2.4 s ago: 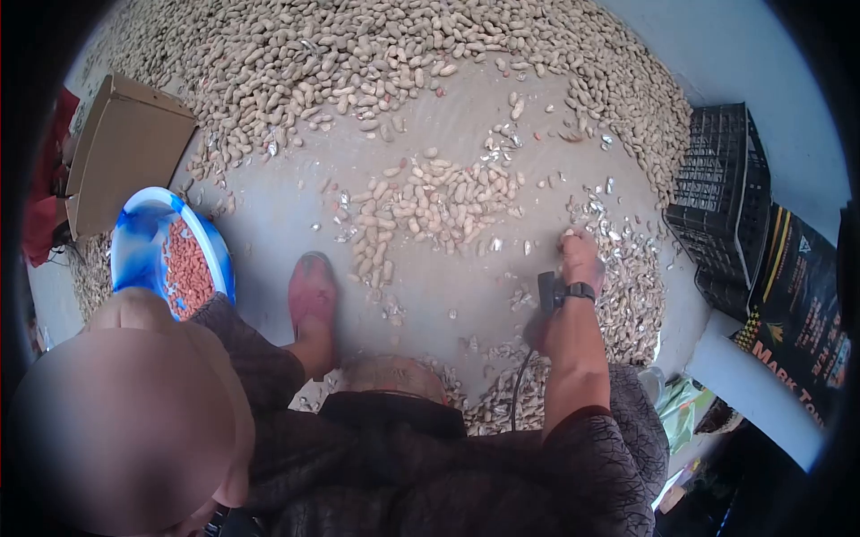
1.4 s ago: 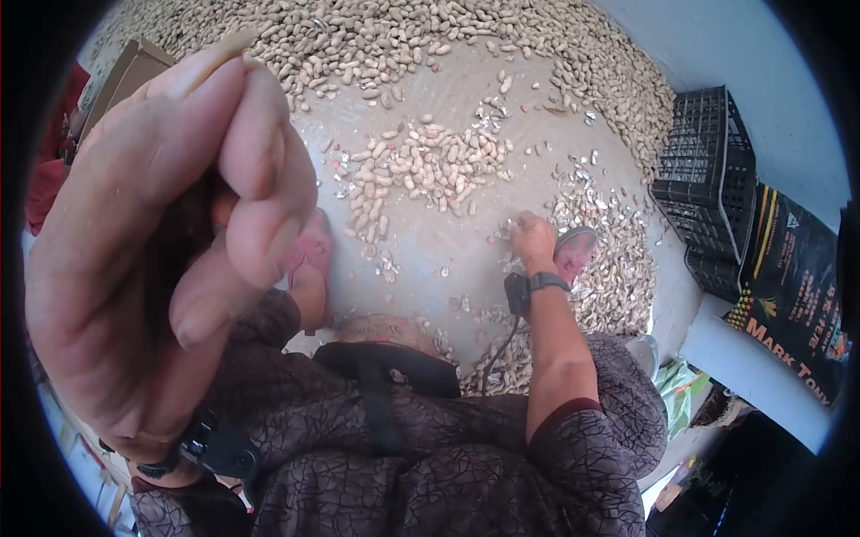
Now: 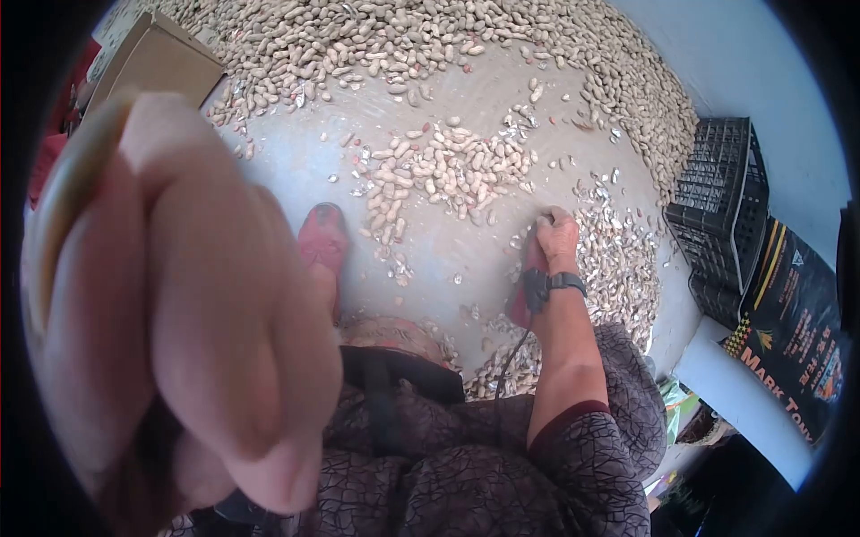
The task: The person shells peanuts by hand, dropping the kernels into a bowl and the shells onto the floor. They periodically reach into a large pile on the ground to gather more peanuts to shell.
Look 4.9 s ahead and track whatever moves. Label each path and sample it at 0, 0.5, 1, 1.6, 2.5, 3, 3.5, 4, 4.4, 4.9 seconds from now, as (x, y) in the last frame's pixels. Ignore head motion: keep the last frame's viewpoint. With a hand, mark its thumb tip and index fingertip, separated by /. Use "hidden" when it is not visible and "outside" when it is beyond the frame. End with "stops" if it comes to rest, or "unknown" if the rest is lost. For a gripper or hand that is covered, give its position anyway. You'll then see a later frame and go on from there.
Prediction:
left hand: (128, 256)/(139, 245) (114, 132)/(210, 299) (83, 103)/(177, 273) (104, 112)/(191, 268) (94, 166)/(174, 301) (55, 195)/(116, 319) (59, 322)/(123, 366) (38, 251)/(102, 329) unknown
right hand: (540, 220)/(543, 213) (528, 232)/(526, 228) (507, 194)/(503, 189) (496, 195)/(493, 191) (514, 220)/(515, 218) (503, 184)/(499, 185) (512, 201)/(514, 199) (498, 211)/(504, 209) (508, 182)/(509, 182) (523, 209)/(526, 205)

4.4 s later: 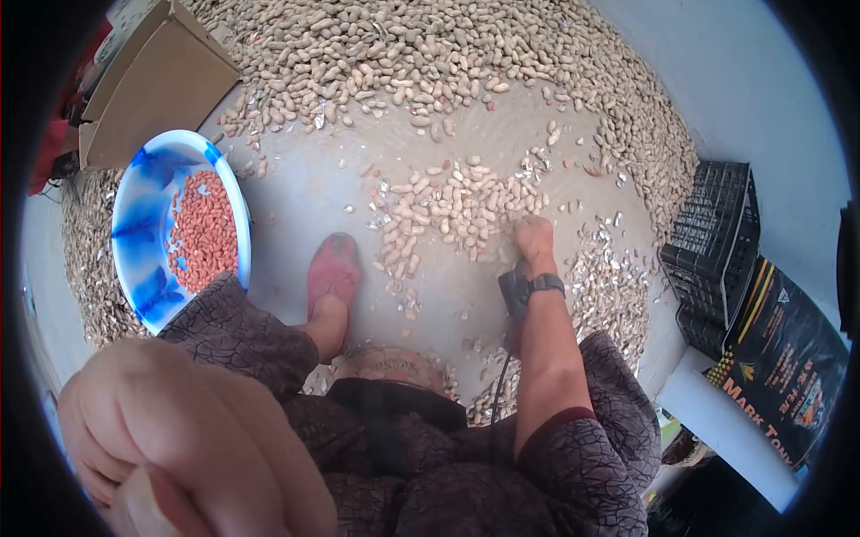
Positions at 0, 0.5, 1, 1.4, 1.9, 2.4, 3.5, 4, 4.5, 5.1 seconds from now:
peanut pod: hidden hidden hidden (555, 216) (745, 324) (742, 359) (703, 377) hidden hidden hidden
left hand: (95, 429)/(190, 494) (85, 396)/(178, 444) (390, 482)/(384, 469) (543, 427)/(576, 354) (721, 396)/(725, 338) (739, 382)/(740, 341) (706, 387)/(692, 383) (654, 390)/(650, 392) (674, 391)/(663, 384) (682, 376)/(676, 348)
right hand: (519, 221)/(518, 221) (532, 250)/(534, 246) (514, 253)/(513, 253) (568, 209)/(559, 208) (764, 339)/(752, 316) (734, 388)/(735, 357) (717, 372)/(704, 361) (706, 408)/(688, 393) (724, 385)/(657, 383) (709, 377)/(696, 362)

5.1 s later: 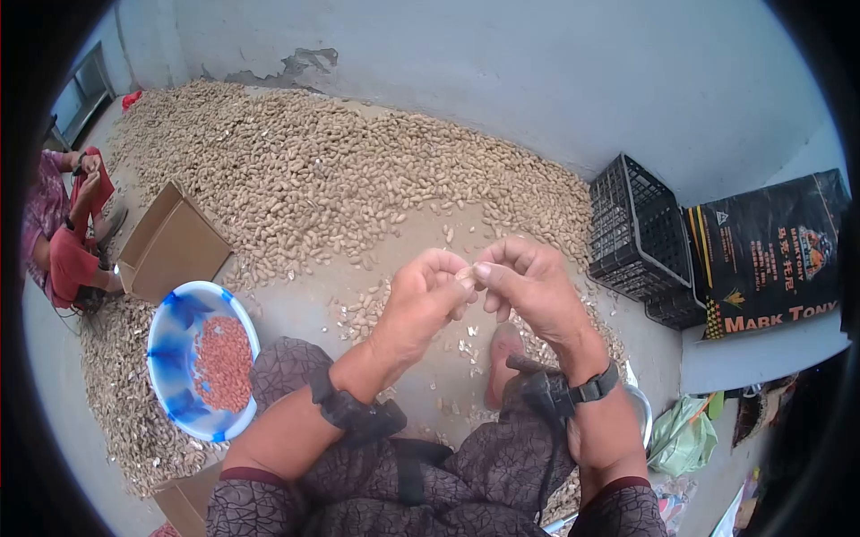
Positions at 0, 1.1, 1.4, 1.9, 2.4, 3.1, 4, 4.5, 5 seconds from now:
peanut pod: (466, 275) (479, 274) (472, 279) (485, 267) (483, 259) (475, 247) (455, 232) (438, 230) (439, 241)
left hand: (468, 279)/(467, 272) (466, 296)/(471, 292) (460, 283)/(477, 286) (468, 278)/(496, 260) (482, 273)/(495, 279) (456, 257)/(487, 247) (440, 231)/(464, 227) (425, 220)/(445, 234) (426, 232)/(434, 253)
right hand: (481, 266)/(479, 269) (474, 280)/(478, 282) (465, 292)/(464, 259) (471, 278)/(453, 263) (469, 259)/(452, 253) (458, 261)/(441, 243) (450, 241)/(451, 248) (448, 243)/(441, 249) (443, 265)/(452, 262)

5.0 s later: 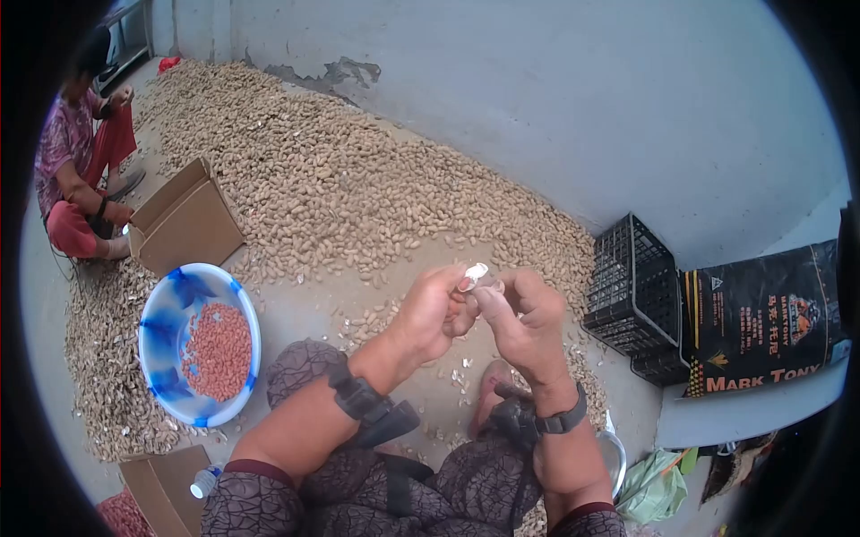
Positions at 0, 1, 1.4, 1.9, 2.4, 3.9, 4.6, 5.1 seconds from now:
peanut pod: (474, 275) (489, 310) (452, 329) (455, 334) hidden hidden hidden hidden
peanut pod: hidden hidden hidden hidden hidden hidden (436, 290) (478, 299)
handful of red peanut kernels: hidden hidden (414, 351) (390, 322) (367, 291) hidden hidden hidden
left hand: (461, 265)/(467, 285) (471, 323)/(475, 334) (441, 328)/(445, 339) (435, 344)/(447, 350) (388, 265)/(397, 282) (356, 231)/(381, 245) (396, 266)/(411, 269) (478, 306)/(488, 287)
right hand: (478, 296)/(485, 295) (480, 310)/(475, 315) (448, 336)/(450, 329) (447, 342)/(446, 338) (461, 412)/(470, 408) (376, 378)/(381, 373) (448, 286)/(442, 284) (490, 299)/(478, 291)

